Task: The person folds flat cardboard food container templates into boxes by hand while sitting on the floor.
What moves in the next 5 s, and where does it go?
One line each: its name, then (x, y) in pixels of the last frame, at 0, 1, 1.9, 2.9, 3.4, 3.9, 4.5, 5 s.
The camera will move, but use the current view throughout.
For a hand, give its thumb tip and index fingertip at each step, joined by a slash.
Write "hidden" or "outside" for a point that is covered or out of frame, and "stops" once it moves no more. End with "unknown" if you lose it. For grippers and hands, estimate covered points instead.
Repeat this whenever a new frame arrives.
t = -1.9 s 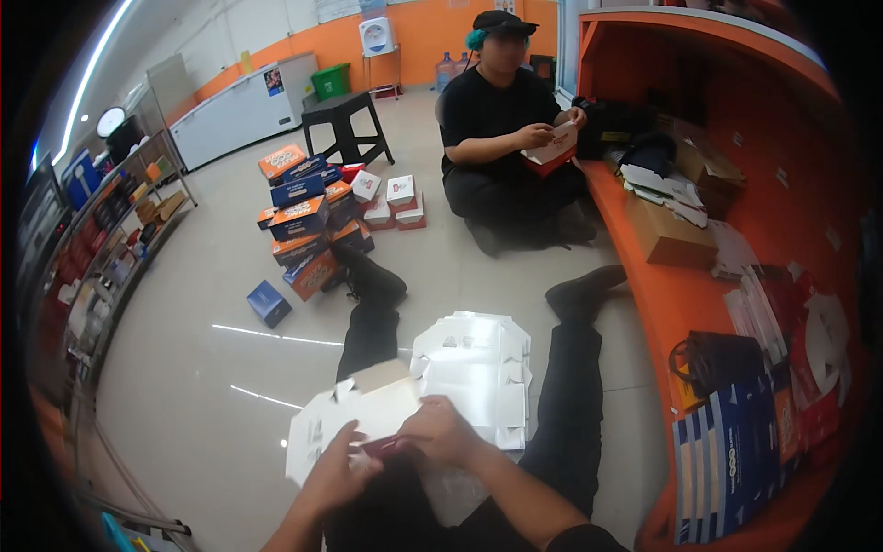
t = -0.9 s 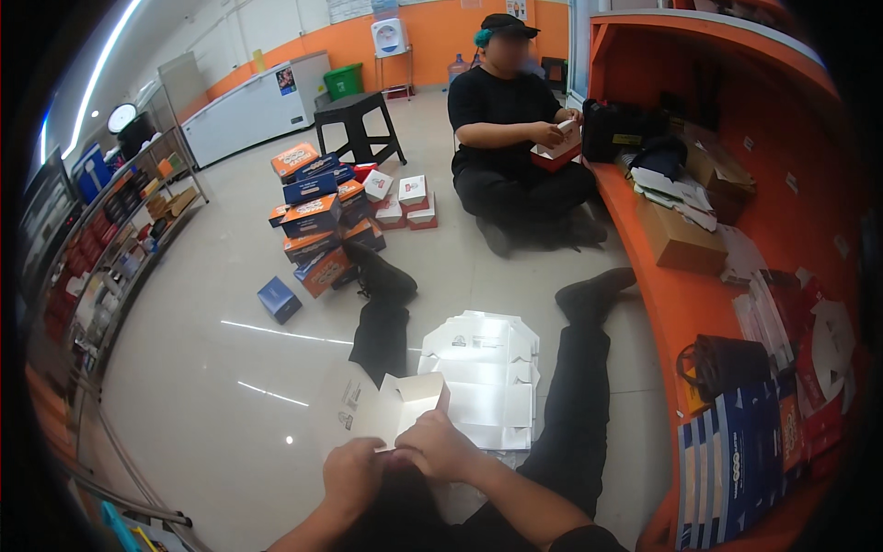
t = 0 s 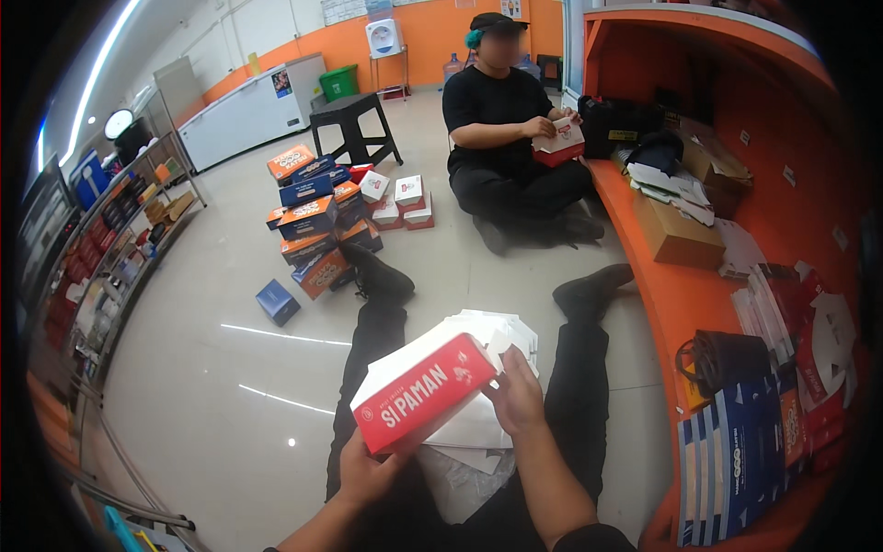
red and white cardboard food box: (425, 389) (415, 419) (809, 248) (807, 260) stops
red and white cardboard food box: (499, 339) (499, 339) (499, 339) (468, 372) (477, 393) (434, 386) (403, 393) (400, 395)
left hand: (408, 440)/(392, 413) (407, 454)/(397, 426) (416, 426)/(401, 381) (443, 422)/(446, 406) (439, 380)/(448, 381) (381, 368)/(405, 358) (405, 408)/(398, 372) (410, 409)/(400, 381)
right hand: (510, 347)/(492, 340) (423, 418)/(434, 407) (564, 351)/(612, 312) (480, 390)/(488, 389) (453, 389)/(448, 366) (434, 426)/(418, 412) (438, 429)/(424, 413) (435, 425)/(419, 405)

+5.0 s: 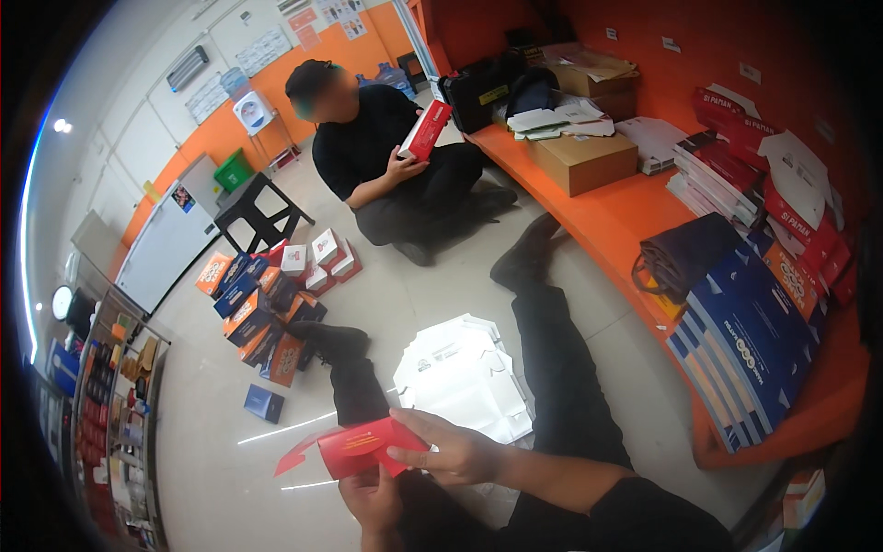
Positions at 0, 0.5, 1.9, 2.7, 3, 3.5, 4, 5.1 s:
red and white cardboard food box: (367, 447) (400, 473) (400, 461) (383, 442) (386, 447) (403, 448) (407, 447) (418, 437)
left hand: (387, 454)/(368, 433) (450, 512)/(443, 460) (416, 473)/(405, 461) (392, 477)/(381, 460) (390, 472)/(387, 457) (405, 474)/(401, 464) (415, 474)/(412, 461) (423, 450)/(411, 433)
right hand: (418, 457)/(386, 449) (418, 408)/(409, 401) (434, 462)/(426, 455) (416, 472)/(415, 467) (421, 470)/(420, 465) (429, 476)/(423, 473) (431, 469)/(424, 464) (435, 437)/(428, 430)

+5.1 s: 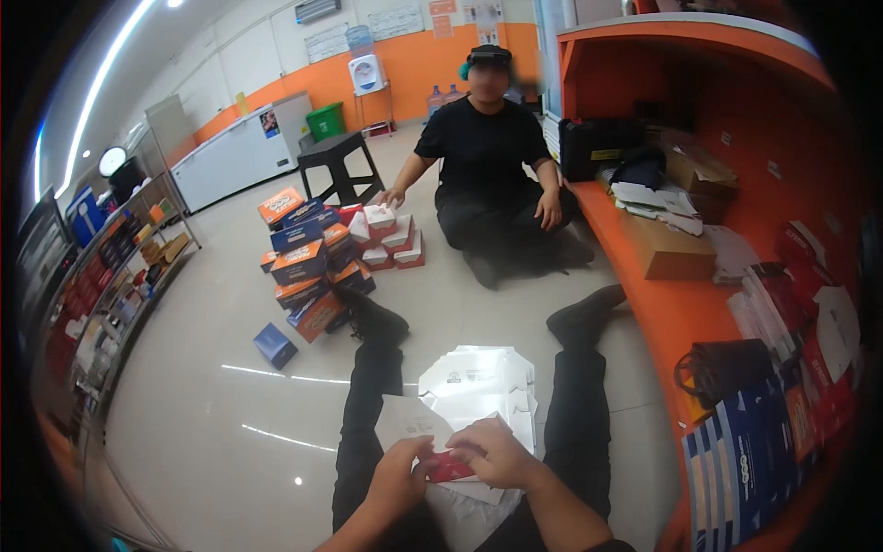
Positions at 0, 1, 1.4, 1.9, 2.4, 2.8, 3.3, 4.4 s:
red and white cardboard food box: (439, 444) (451, 450) (558, 496) (515, 508) (523, 522) (515, 511) (503, 520) (481, 463)
left hand: (433, 458)/(429, 437) (428, 467)/(434, 456) (532, 491)/(550, 487) (506, 488)/(514, 480) (513, 499)/(531, 491) (498, 508)/(518, 500) (477, 500)/(494, 499) (427, 484)/(431, 455)
right hand: (454, 450)/(449, 441) (445, 470)/(451, 468) (577, 523)/(580, 511) (544, 518)/(543, 500) (544, 507)/(547, 482) (539, 520)/(537, 496) (524, 532)/(528, 506) (528, 516)/(577, 455)

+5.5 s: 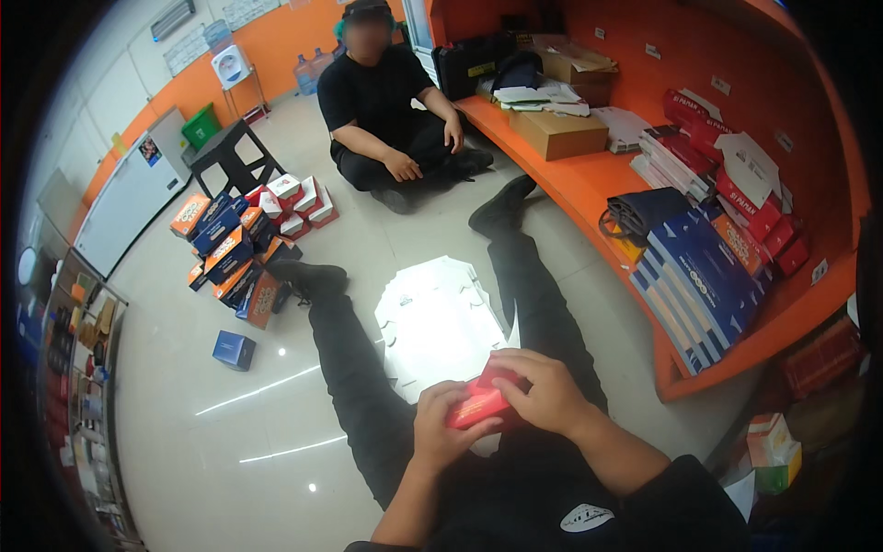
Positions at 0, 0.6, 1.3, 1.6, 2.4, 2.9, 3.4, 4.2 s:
red and white cardboard food box: (483, 400) (481, 438) (483, 433) (477, 431) (469, 417) (474, 432) (493, 396) (487, 390)
left hand: (496, 418)/(465, 391) (463, 439)/(454, 409) (475, 449)/(462, 416) (484, 456)/(450, 416) (479, 443)/(459, 421) (488, 446)/(465, 423) (486, 426)/(470, 404) (491, 418)/(473, 388)
right hand: (499, 380)/(492, 356) (499, 423)/(464, 398) (500, 426)/(484, 410) (493, 421)/(488, 385) (476, 414)/(473, 396) (480, 420)/(474, 405) (489, 387)/(486, 371) (503, 410)/(461, 368)

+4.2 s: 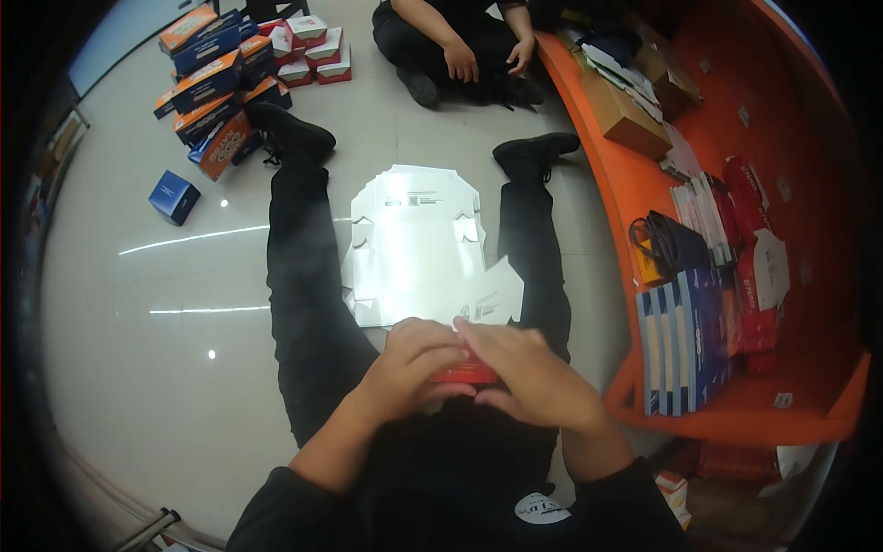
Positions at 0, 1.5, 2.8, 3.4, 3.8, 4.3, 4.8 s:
red and white cardboard food box: (466, 352) (525, 44) stops
red and white cardboard food box: (415, 246) (425, 249) (423, 241) (418, 272) (394, 265) (517, 280) (488, 319)
left hand: (464, 389)/(464, 353) (419, 303)/(402, 271) (431, 269)/(405, 248) (394, 265)/(406, 252) (387, 282)/(397, 265) (498, 286)/(474, 287) (407, 428)/(481, 393)
right hand: (485, 388)/(459, 324) (451, 278)/(458, 256) (458, 268)/(456, 258) (443, 338)/(438, 314) (446, 341)/(442, 321) (487, 322)/(502, 323) (557, 278)/(534, 276)

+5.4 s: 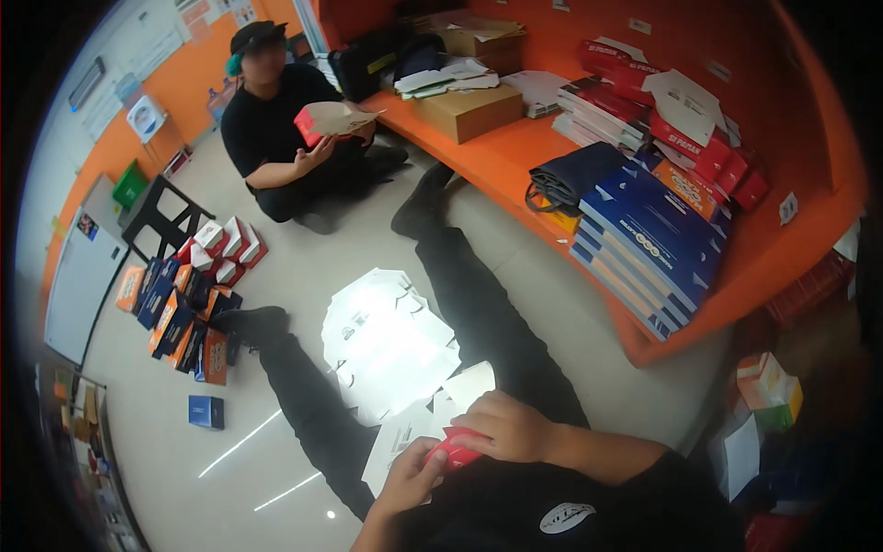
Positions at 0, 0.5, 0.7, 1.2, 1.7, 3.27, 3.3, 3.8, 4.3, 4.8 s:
red and white cardboard food box: (435, 431) (440, 429) (445, 423) (436, 425) (413, 403) (410, 376) (408, 379) (419, 416) (431, 414) (379, 226)
left hand: (443, 450)/(446, 451) (446, 451)/(451, 449) (445, 450)/(452, 449) (400, 475)/(398, 460) (419, 457)/(405, 449) (413, 434)/(386, 408) (415, 433)/(388, 407) (435, 439)/(403, 416) (446, 435)/(417, 410) (392, 400)/(357, 399)
right hand: (460, 441)/(455, 421) (463, 455)/(454, 446) (463, 447)/(452, 439) (471, 430)/(457, 414) (440, 455)/(440, 455) (466, 310)/(449, 306) (467, 310)/(449, 308) (425, 398)/(428, 383) (443, 422)/(432, 390) (416, 305)/(411, 265)

